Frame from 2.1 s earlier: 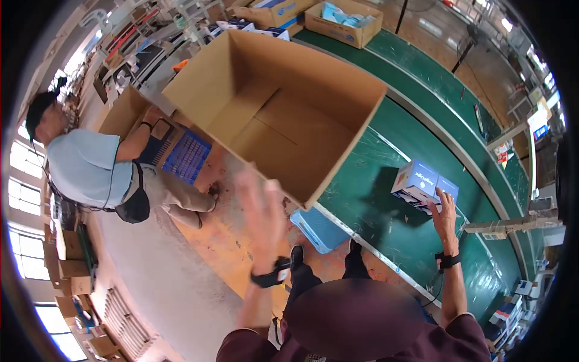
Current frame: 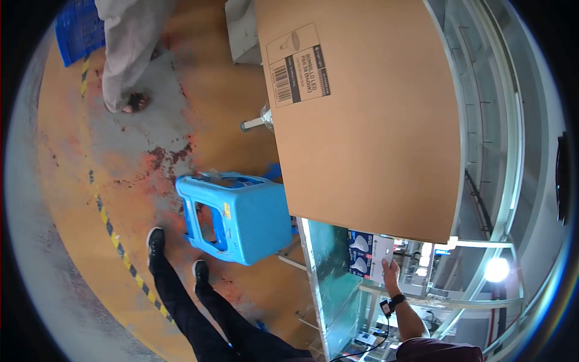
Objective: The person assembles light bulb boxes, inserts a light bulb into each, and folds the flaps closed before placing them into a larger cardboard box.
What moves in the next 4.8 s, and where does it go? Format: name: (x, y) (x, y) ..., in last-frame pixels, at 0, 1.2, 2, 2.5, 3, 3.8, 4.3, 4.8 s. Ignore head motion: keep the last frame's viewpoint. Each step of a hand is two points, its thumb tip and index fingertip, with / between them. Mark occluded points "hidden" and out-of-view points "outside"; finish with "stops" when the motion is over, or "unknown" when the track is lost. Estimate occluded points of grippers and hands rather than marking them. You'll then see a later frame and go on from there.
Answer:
blue and white light bulb box: hidden (515, 199) (435, 118) (397, 136) (405, 135) (407, 135) (437, 133) (480, 115)
blue and white light bulb box: hidden (501, 240) (422, 175) (427, 184) (427, 184) (427, 184) (427, 184) (448, 175)
large brown cardboard box: (362, 122) (362, 122) (370, 97) (370, 105) (369, 103) (372, 105) stops

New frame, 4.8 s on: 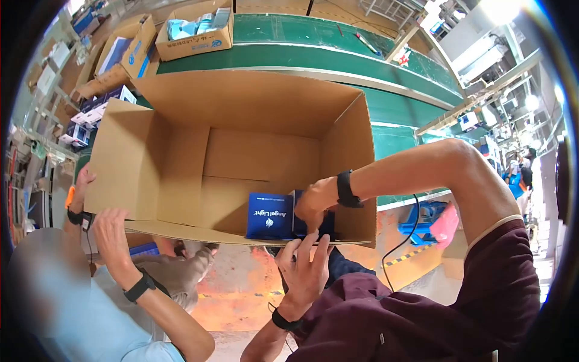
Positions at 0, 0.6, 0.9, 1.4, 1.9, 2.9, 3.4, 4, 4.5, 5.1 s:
blue and white light bulb box: (271, 217) (271, 217) (271, 217) (271, 217) (305, 200) (312, 161) (336, 167) hidden hidden hidden
blue and white light bulb box: (315, 217) (293, 196) (305, 160) (298, 152) (298, 152) (298, 152) (298, 152) hidden hidden hidden
large brown cardboard box: (242, 161) (234, 161) (239, 160) (236, 165) (242, 161) (226, 165) (250, 154) (317, 151) stops
left hand: (328, 248)/(326, 238) (325, 250)/(326, 240) (328, 250)/(327, 241) (328, 257)/(327, 248) (328, 259)/(327, 248) (329, 260)/(331, 249) (345, 244)/(344, 233) (455, 234)/(461, 223) (459, 212)/(458, 205) (469, 179)/(465, 172)
right hand: (322, 229)/(323, 217) (336, 175)/(333, 168) (326, 142)/(324, 139) (287, 201)/(283, 185) (334, 188)/(331, 182) (308, 185)/(301, 173) (349, 167)/(334, 147) (453, 178)/(449, 174) (471, 143)/(474, 137) (471, 126)/(469, 123)

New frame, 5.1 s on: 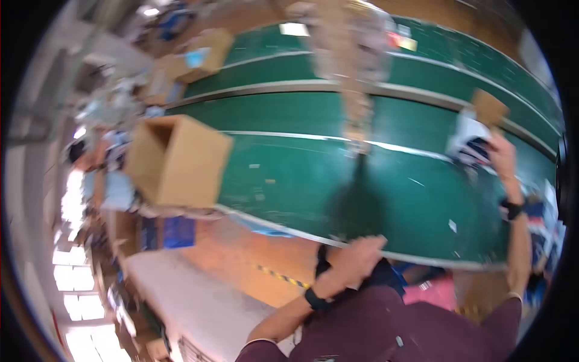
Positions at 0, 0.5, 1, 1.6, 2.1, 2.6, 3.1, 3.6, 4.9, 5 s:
blue and white light bulb box: (472, 138) (369, 217) (352, 222) (362, 224) (366, 224) (356, 229) (361, 228) (357, 230) (278, 192) (277, 190)
left hand: (377, 257)/(380, 240) (355, 238)/(336, 209) (336, 226)/(337, 216) (350, 245)/(345, 227) (352, 251)/(348, 236) (353, 240)/(349, 225) (341, 239)/(342, 237) (343, 239)/(343, 239) (263, 203)/(261, 186) (265, 205)/(261, 187)
right hand: (488, 151)/(484, 144) (383, 251)/(377, 245) (369, 251)/(373, 231) (359, 232)/(357, 227) (373, 220)/(368, 220) (358, 227)/(359, 227) (358, 229)/(358, 228) (347, 237)/(348, 231) (290, 199)/(289, 175) (281, 208)/(283, 178)

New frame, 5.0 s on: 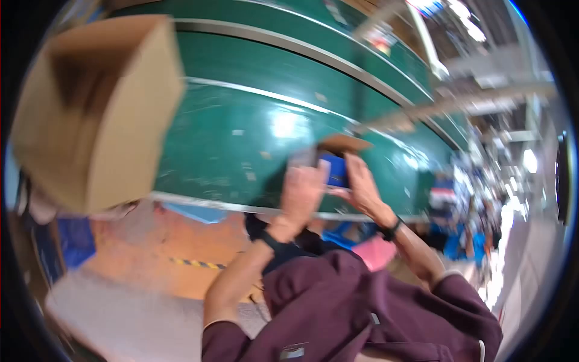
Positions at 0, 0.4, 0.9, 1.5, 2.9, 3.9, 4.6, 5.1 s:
blue and white light bulb box: (327, 169) (334, 169) (340, 171) (330, 174) (325, 180) (327, 181) (312, 179) (311, 172)
left hand: (320, 189)/(322, 167) (326, 193)/(328, 178) (326, 196)/(324, 192) (325, 207)/(341, 191) (305, 203)/(324, 186) (306, 202)/(329, 189) (251, 234)/(250, 220) (209, 252)/(206, 245)
right hand: (335, 189)/(347, 155) (337, 197)/(338, 181) (357, 196)/(361, 180) (337, 178)/(331, 166) (335, 196)/(327, 188) (348, 200)/(336, 194) (327, 202)/(320, 184) (330, 199)/(318, 177)

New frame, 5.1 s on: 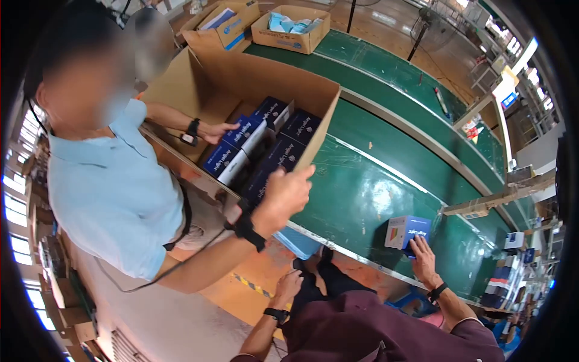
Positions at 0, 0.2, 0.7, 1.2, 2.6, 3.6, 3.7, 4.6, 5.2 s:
blue and white light bulb box: (409, 235) (411, 233) (413, 233) (413, 229) (202, 148) (214, 153) (214, 153) (214, 153) hidden
left hand: (303, 278)/(301, 272) (308, 276)/(305, 270) (331, 259)/(328, 253) (337, 253)/(334, 247) (248, 307)/(246, 305) (286, 304)/(282, 300) (285, 306)/(281, 301) (286, 286)/(285, 281) (282, 301)/(281, 299)
right hand: (416, 259)/(412, 240) (416, 258)/(414, 241) (418, 253)/(419, 248) (417, 250)/(419, 243) (229, 151)/(223, 156) (360, 222)/(356, 211) (366, 244)/(363, 231) (366, 263)/(365, 242) (347, 257)/(359, 239)

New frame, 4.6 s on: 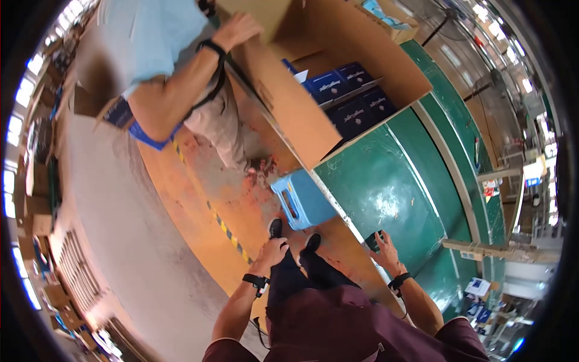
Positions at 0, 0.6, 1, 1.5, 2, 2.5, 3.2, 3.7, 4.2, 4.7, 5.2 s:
left hand: (287, 245)/(286, 239) (265, 261)/(264, 258) (245, 274)/(245, 272) unknown
right hand: (370, 253)/(377, 233) (356, 239)/(374, 227) (359, 240)/(375, 228) unknown

